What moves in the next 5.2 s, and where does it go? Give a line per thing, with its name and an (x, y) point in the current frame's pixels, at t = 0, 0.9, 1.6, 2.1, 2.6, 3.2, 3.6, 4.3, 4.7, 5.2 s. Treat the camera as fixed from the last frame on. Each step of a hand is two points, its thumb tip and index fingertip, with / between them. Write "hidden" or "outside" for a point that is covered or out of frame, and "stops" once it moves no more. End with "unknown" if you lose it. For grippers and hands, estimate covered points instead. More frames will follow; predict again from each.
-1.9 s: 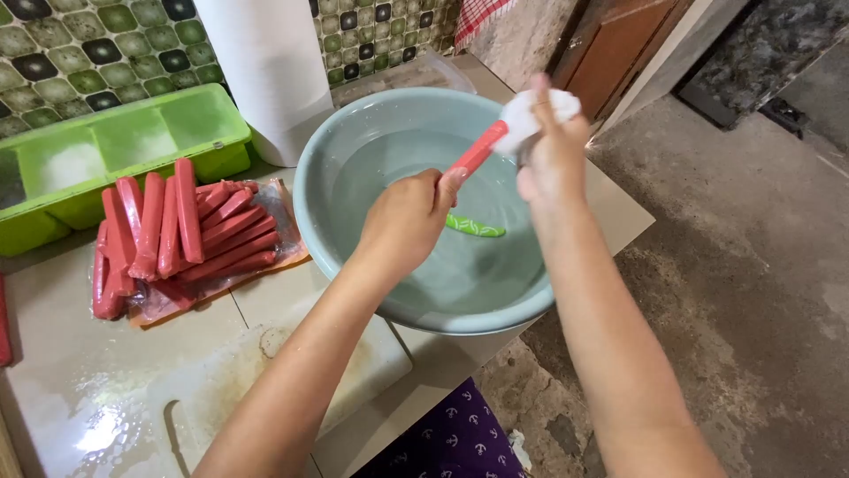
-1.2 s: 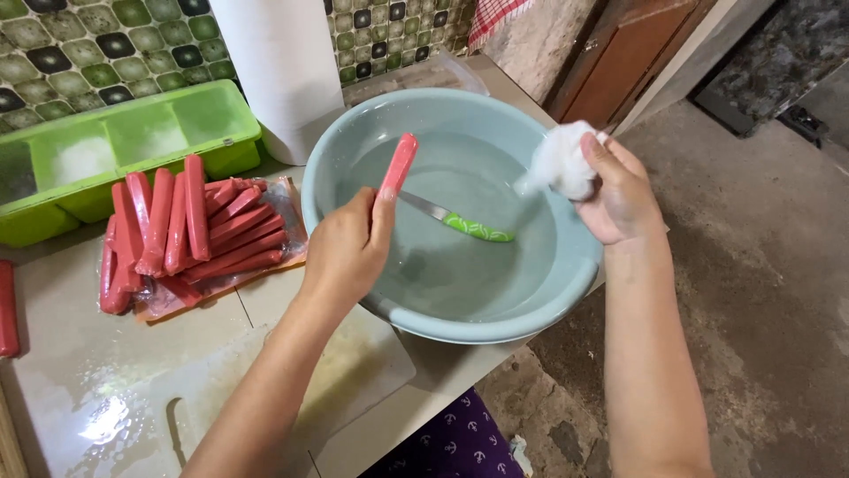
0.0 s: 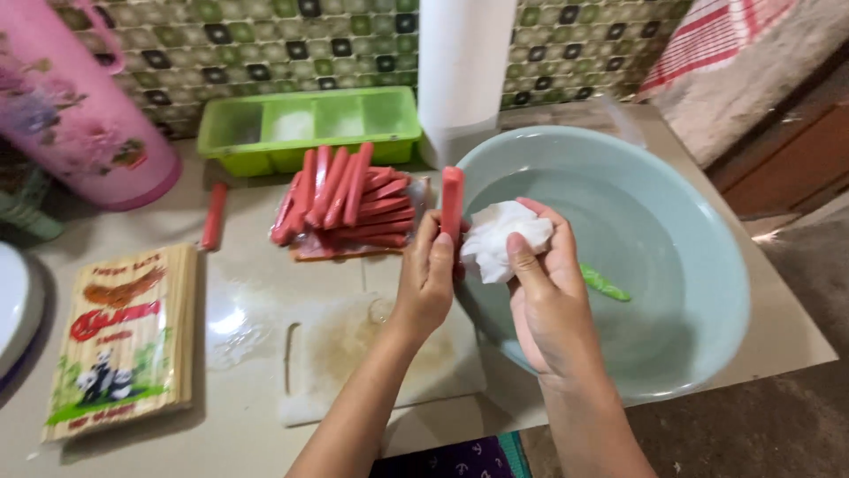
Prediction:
red sausage: (451, 212) (270, 179) (292, 173) (275, 186) (257, 201) (234, 205) (244, 194) (262, 192) (260, 205) (252, 207)
crumpled white paper towel: (504, 238) (722, 254) (409, 272) (401, 203) (409, 187) (413, 188) (413, 190) (416, 197) stops
green-handled knife: (588, 276) (588, 276) (588, 276) (588, 276) (588, 276) (588, 276) (588, 276) (588, 276) (586, 249) (607, 232)
pile of red sausages on plastic packet: (348, 208) (348, 208) (338, 204) (327, 201) (330, 200) (337, 202) stops
red sausage: (328, 186) (328, 186) (328, 186) (319, 180) (322, 185) (321, 186) (320, 186) (309, 184) stops
light blue plastic basin: (597, 263) (597, 263) (597, 263) (597, 263) (564, 266) (588, 257) (603, 248) stops
left hand: (436, 234)/(461, 230) (264, 182)/(264, 186) (290, 185)/(277, 178) (271, 202)/(265, 205) (257, 232)/(256, 219) (261, 211)/(242, 204) (242, 219)/(245, 197) (268, 222)/(258, 202) (249, 217)/(253, 206) (230, 231)/(241, 209)
right hand: (514, 236)/(523, 201) (726, 242)/(710, 242) (423, 280)/(431, 224) (409, 205)/(413, 184) (400, 235)/(420, 193) (419, 222)/(423, 184) (423, 216)/(417, 177) (463, 239)/(464, 208) (591, 260)/(594, 256) (613, 246)/(612, 235)

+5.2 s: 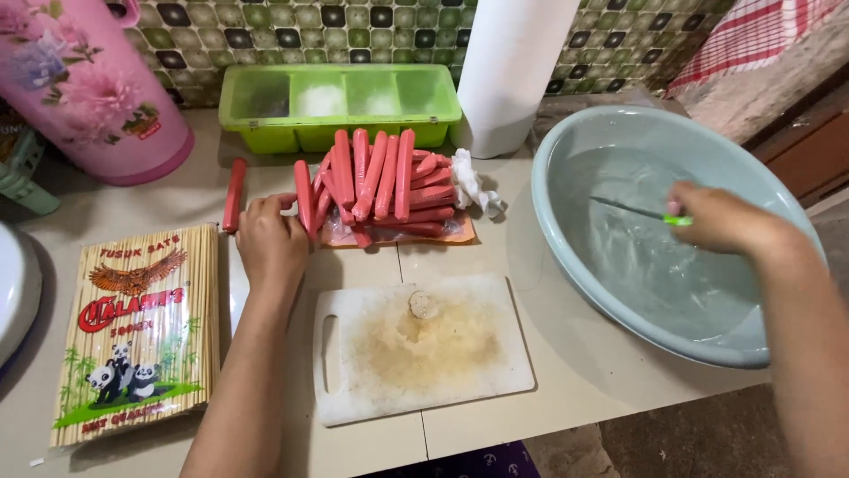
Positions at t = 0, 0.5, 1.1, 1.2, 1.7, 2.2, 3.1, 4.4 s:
red sausage: (304, 198) (299, 198) (287, 189) (288, 188) (288, 190) (316, 198) (380, 205) (360, 211)
green-handled knife: (670, 219) (724, 178) (725, 165) (704, 193) (717, 168) (663, 180) (414, 197) (416, 218)
left hand: (283, 223)/(292, 201) (295, 210)/(291, 202) (283, 212)/(283, 202) (288, 209)/(284, 203) (292, 189)/(297, 194) (322, 200)/(317, 181) (389, 206)/(390, 187) (359, 212)/(371, 193)
right hand: (678, 233)/(675, 222) (740, 199)/(727, 171) (726, 188)/(723, 171) (713, 204)/(708, 190) (716, 191)/(718, 171) (671, 189)/(673, 197) (430, 207)/(416, 193) (426, 230)/(413, 208)

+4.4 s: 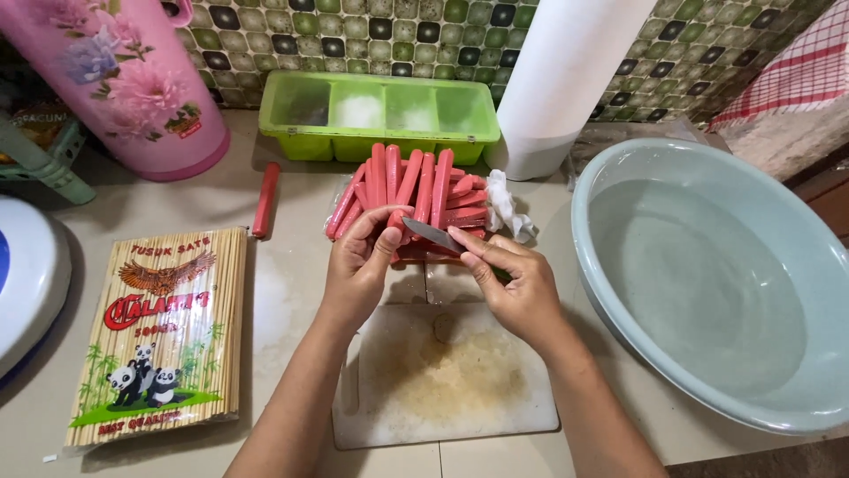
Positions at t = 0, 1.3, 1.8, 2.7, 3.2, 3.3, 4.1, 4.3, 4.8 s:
red sausage: (397, 231) (429, 245) (427, 248) (426, 241) (425, 249) (433, 251) (434, 250) (431, 246) (437, 234)
green-handled knife: (460, 248) (444, 237) (450, 249) (462, 257) (465, 262) (467, 257) (466, 250) (461, 260) (479, 255)
left hand: (396, 233)/(409, 213) (426, 246)/(442, 233) (426, 249)/(440, 234) (424, 242)/(432, 230) (436, 259)/(427, 231) (441, 267)/(430, 225) (434, 258)/(441, 244) (434, 253)/(437, 239) (444, 244)/(439, 221)
right hand: (463, 257)/(452, 233) (465, 244)/(450, 226) (452, 249)/(440, 227) (465, 245)/(446, 232) (468, 250)/(451, 240) (470, 245)/(457, 238) (469, 243)/(453, 241) (463, 240)/(448, 239) (486, 228)/(470, 223)

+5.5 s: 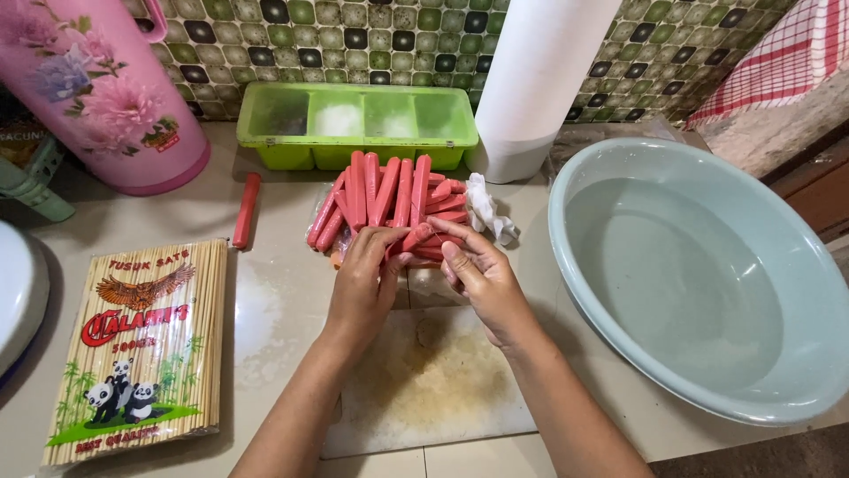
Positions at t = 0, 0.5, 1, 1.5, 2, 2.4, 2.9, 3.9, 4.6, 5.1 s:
red sausage: (410, 240) (411, 246) (391, 240) (408, 247) (417, 264) (408, 253) (413, 258) (424, 270) (429, 270) (412, 251)
green-handled knife: (454, 259) (444, 259) (443, 269) (436, 272) (446, 267) (454, 262) (452, 262) (457, 259) (465, 256) (454, 259)
left hand: (407, 252)/(408, 229) (402, 250)/(420, 241) (391, 242)/(400, 228) (414, 257)/(406, 235) (418, 257)/(413, 239) (412, 261)/(403, 226) (421, 263)/(412, 245) (417, 264)/(410, 215) (433, 284)/(418, 234) (419, 263)/(402, 222)
right hand: (448, 242)/(433, 216) (443, 247)/(430, 233) (449, 240)/(432, 241) (438, 247)/(425, 234) (430, 251)/(417, 235) (401, 257)/(412, 243) (424, 254)/(427, 252) (414, 251)/(423, 235) (437, 240)/(434, 249) (434, 253)/(432, 258)

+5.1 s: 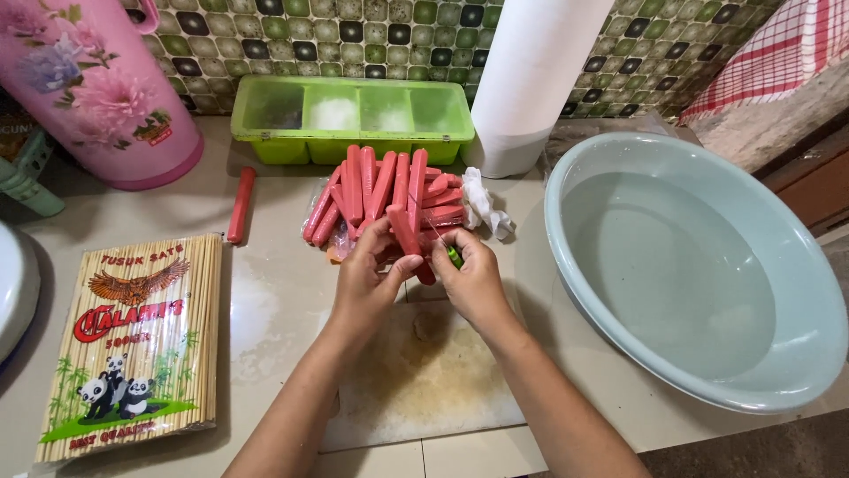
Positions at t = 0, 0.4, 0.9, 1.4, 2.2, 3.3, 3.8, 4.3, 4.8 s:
red sausage: (410, 244) (408, 247) (386, 232) (382, 227) (353, 235) (413, 332) (413, 332) (414, 347) (413, 348)
crumpled white paper towel: (484, 204) (484, 204) (484, 204) (484, 204) (484, 204) (478, 187) (510, 179) stops
green-handled knife: (451, 252) (453, 251) (460, 248) (478, 240) (504, 235) (498, 201) (496, 195) (499, 200) (497, 205)
clear plastic sausage casing: hidden hidden (430, 250) (449, 241) (473, 246) hidden hidden hidden (513, 162)
left hand: (417, 256)/(400, 215) (409, 247)/(405, 226) (381, 233)/(376, 215) (369, 227)/(362, 209) (346, 219)/(354, 215) (430, 354)/(426, 330) (428, 359)/(427, 334) (429, 358)/(426, 316) (429, 360)/(423, 315)
right hand: (431, 246)/(429, 251) (431, 235)/(429, 251) (425, 238)/(429, 247) (454, 227)/(458, 240) (497, 222)/(509, 212) (488, 202)/(489, 187) (494, 202)/(500, 199) (491, 198)/(499, 167) (483, 201)/(491, 176)

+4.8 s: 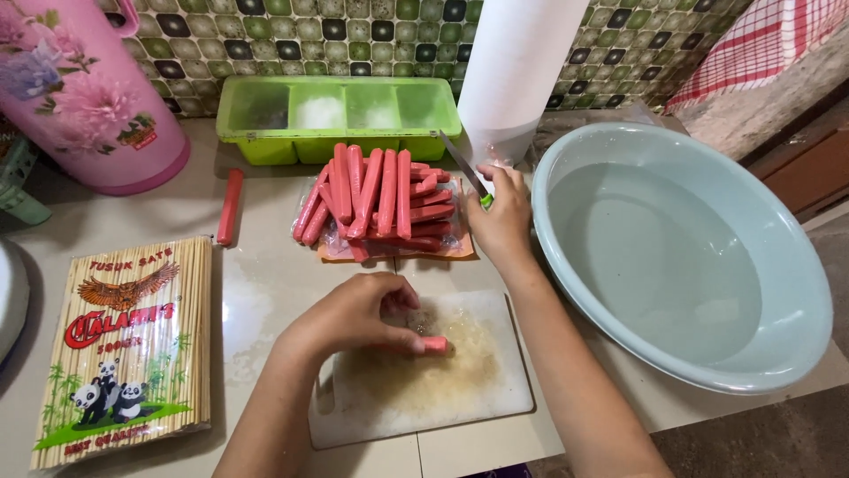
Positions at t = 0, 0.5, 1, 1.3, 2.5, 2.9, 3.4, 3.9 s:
crumpled white paper towel: (497, 169) (499, 189) stops
green-handled knife: (486, 199) (491, 227) (486, 231) (485, 230) (458, 242) (463, 257) (455, 245) (446, 232)
red sausage: (367, 193) (367, 193) (362, 198) (323, 200) (384, 234) (390, 245) (414, 251) (399, 239)
clear plastic sausage casing: (499, 155) (504, 178) stops
left hand: (420, 354)/(415, 311) (374, 255)/(356, 208) (353, 224)/(351, 205) (288, 208)/(292, 216) (397, 246)/(381, 225) (368, 226)/(353, 218) (417, 268)/(413, 252) (400, 248)/(408, 220)
right hand: (472, 195)/(478, 170) (473, 223)/(476, 200) (469, 225)/(469, 206) (470, 225)/(469, 208) (447, 246)/(437, 225) (430, 293)/(430, 245) (415, 262)/(416, 234) (453, 228)/(441, 206)

